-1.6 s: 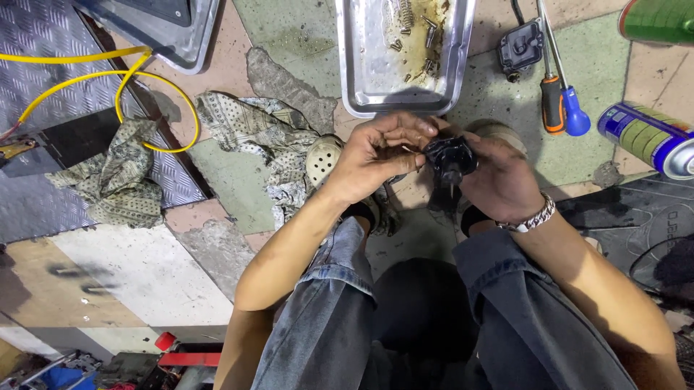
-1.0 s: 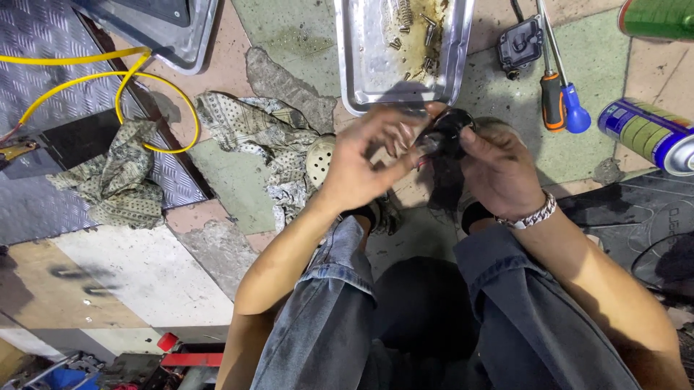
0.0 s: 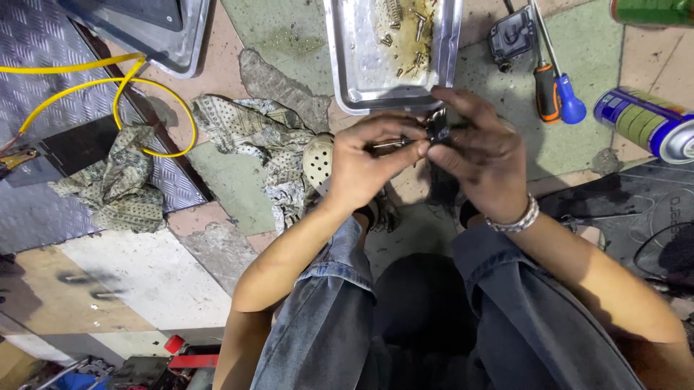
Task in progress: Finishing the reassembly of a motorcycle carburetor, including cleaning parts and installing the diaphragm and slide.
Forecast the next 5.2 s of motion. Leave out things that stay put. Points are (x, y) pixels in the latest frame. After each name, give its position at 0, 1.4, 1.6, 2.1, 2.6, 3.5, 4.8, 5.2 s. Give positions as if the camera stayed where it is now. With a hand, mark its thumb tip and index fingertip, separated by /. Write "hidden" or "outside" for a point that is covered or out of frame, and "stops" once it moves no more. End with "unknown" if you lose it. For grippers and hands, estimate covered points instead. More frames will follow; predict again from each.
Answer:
carburetor slide with black rubber diaphragm: (432, 130) (431, 167) (448, 141) (447, 134) (443, 172) (438, 174) (434, 132) (412, 115)
left hand: (423, 149)/(421, 130) (426, 157)/(427, 145) (429, 166)/(431, 135) (428, 166)/(427, 128) (424, 177)/(432, 158) (421, 187)/(427, 161) (420, 149)/(412, 125) (405, 127)/(395, 106)
right hand: (425, 151)/(431, 132) (431, 171)/(437, 177) (440, 169)/(462, 166) (452, 157)/(473, 166) (440, 179)/(452, 179) (442, 173)/(451, 179) (473, 140)/(453, 114) (628, 146)/outside

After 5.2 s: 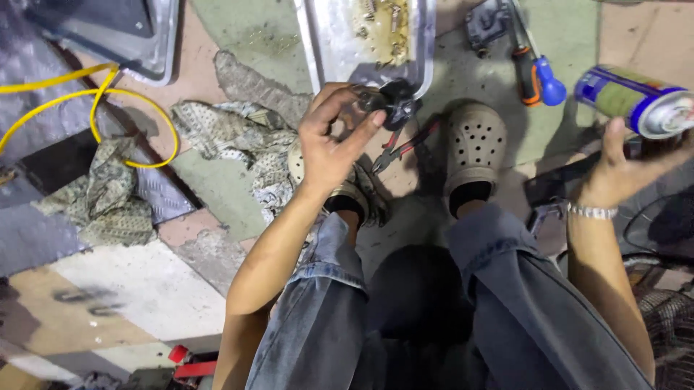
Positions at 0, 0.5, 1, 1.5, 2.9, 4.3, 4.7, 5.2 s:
carburetor slide with black rubber diaphragm: (388, 104) (375, 88) (366, 80) (348, 54) (359, 58) (373, 58) (363, 52) (368, 62)
blue spray can with red straw: (633, 100) (579, 156) (525, 171) (466, 176) (466, 170) (455, 166) (476, 157) (482, 154)
left hand: (382, 118)/(370, 96) (375, 105)/(360, 88) (367, 100)/(352, 77) (352, 76)/(338, 60) (354, 82)/(339, 71) (344, 68)/(356, 77) (342, 71)/(350, 84) (359, 90)/(345, 75)
right hand: (613, 118)/(689, 124) (627, 137)/(648, 108) (508, 177)/(552, 110) (435, 190)/(439, 149) (432, 182)/(444, 132) (428, 182)/(424, 140) (444, 172)/(450, 124) (447, 171)/(459, 122)

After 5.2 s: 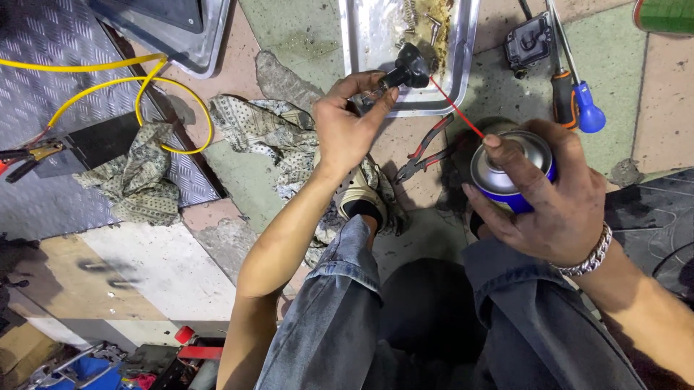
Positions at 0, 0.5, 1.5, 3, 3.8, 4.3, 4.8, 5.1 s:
carburetor slide with black rubber diaphragm: (406, 70) (377, 83) (381, 94) (373, 49) (452, 108) (457, 118) hidden hidden
blue spray can with red straw: (512, 173) (517, 185) (517, 180) (649, 129) hidden hidden hidden hidden
metal air blow gun: hidden hidden hidden (562, 251) (548, 228) (559, 283) (580, 265) (584, 265)
left hand: (394, 97)/(382, 81) (361, 98)/(364, 75) (367, 104)/(371, 81) (363, 48)/(360, 34) (427, 110)/(440, 90) (471, 125)/(456, 111) (455, 142)/(441, 133) (435, 152)/(426, 145)
right hand: (473, 185)/(491, 139) (463, 202)/(486, 150) (461, 195)/(477, 143) (669, 130)/(644, 118) (522, 232)/(554, 231) (525, 278)/(553, 242) (545, 254)/(537, 229) (547, 251)/(539, 234)

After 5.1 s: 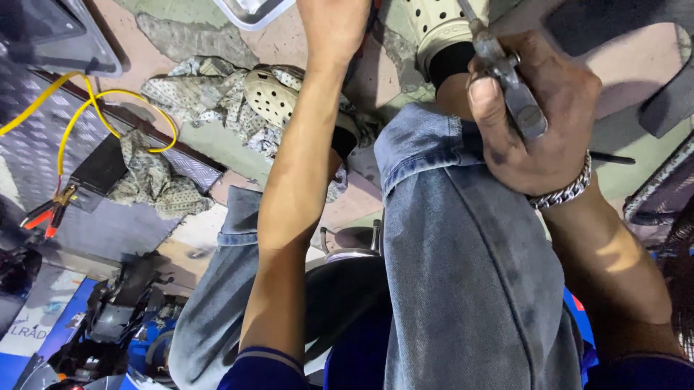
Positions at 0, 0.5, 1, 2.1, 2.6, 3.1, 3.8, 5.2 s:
metal air blow gun: (502, 74) (498, 72) (521, 82) outside outside outside outside outside
left hand: (357, 37)/(348, 35) (365, 35)/(361, 34) outside outside outside unknown
right hand: (473, 82)/(477, 61) (469, 86)/(471, 65) (487, 88)/(486, 57) outside outside outside outside outside

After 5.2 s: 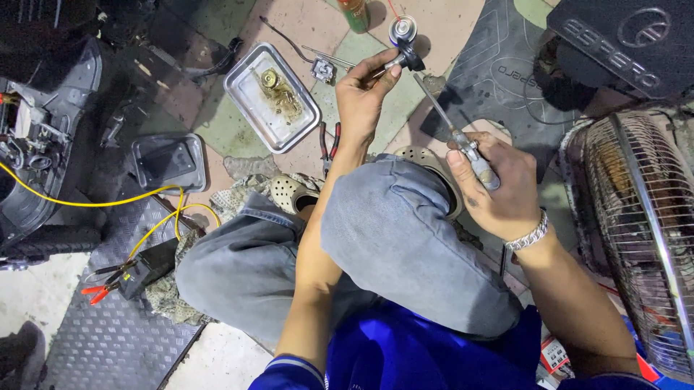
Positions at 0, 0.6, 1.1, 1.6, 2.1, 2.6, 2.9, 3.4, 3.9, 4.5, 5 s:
carburetor slide with black rubber diaphragm: (407, 58) (413, 63) (406, 63) (390, 58) (379, 72) (383, 80) (379, 78) (381, 80) (383, 87) (375, 81) (374, 80)
metal air blow gun: (468, 152) (476, 142) (475, 143) (463, 155) (466, 161) (469, 159) (472, 163) (465, 166) (474, 153) (468, 163) (460, 165)
left hand: (399, 73)/(393, 55) (407, 78)/(407, 62) (401, 75)/(398, 56) (375, 65)/(382, 52) (369, 71)/(376, 54) (373, 77)/(380, 63) (369, 77)/(374, 57) (374, 80)/(380, 64) (374, 82)/(384, 69) (368, 81)/(376, 62) (366, 79)/(375, 58)
right hand: (452, 157)/(459, 148) (458, 146)/(466, 155) (454, 146)/(466, 157) (445, 158)/(450, 146) (448, 166)/(447, 153) (452, 163)/(454, 153) (452, 168)/(455, 158) (445, 172)/(449, 158) (454, 156)/(454, 149) (445, 166)/(449, 156) (440, 168)/(445, 155)

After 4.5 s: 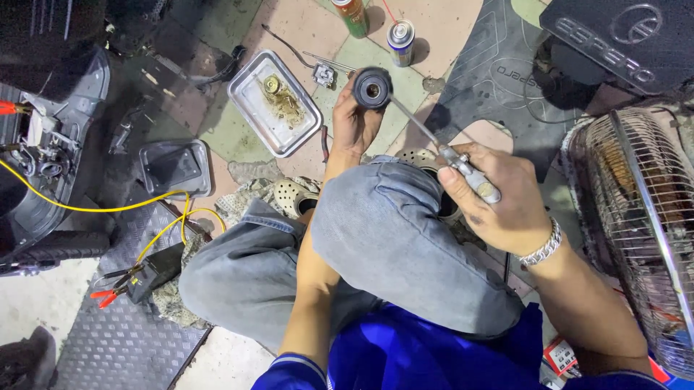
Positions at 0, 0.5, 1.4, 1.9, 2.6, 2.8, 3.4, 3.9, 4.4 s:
carburetor slide with black rubber diaphragm: (372, 89) (371, 89) (376, 90) (381, 90) (380, 69) (383, 71) (390, 75) (390, 71) (387, 77)
metal air blow gun: (463, 169) (455, 170) (450, 170) (472, 156) (460, 165) (458, 163) (455, 154) (455, 150) (451, 153)
left hand: (365, 89)/(373, 71) (363, 88)/(371, 67) (366, 88)/(373, 73) (371, 90)/(379, 73) (382, 88)/(375, 66) (384, 90)/(380, 66) (394, 92)/(393, 70) (391, 94)/(400, 77) (393, 87)/(383, 74)
right hand: (441, 172)/(444, 162) (436, 174)/(441, 161) (431, 172)/(439, 160) (449, 162)/(450, 160) (442, 169)/(445, 162) (438, 167)/(443, 165) (434, 158)/(437, 156) (435, 155)/(434, 154) (425, 154)/(436, 158)

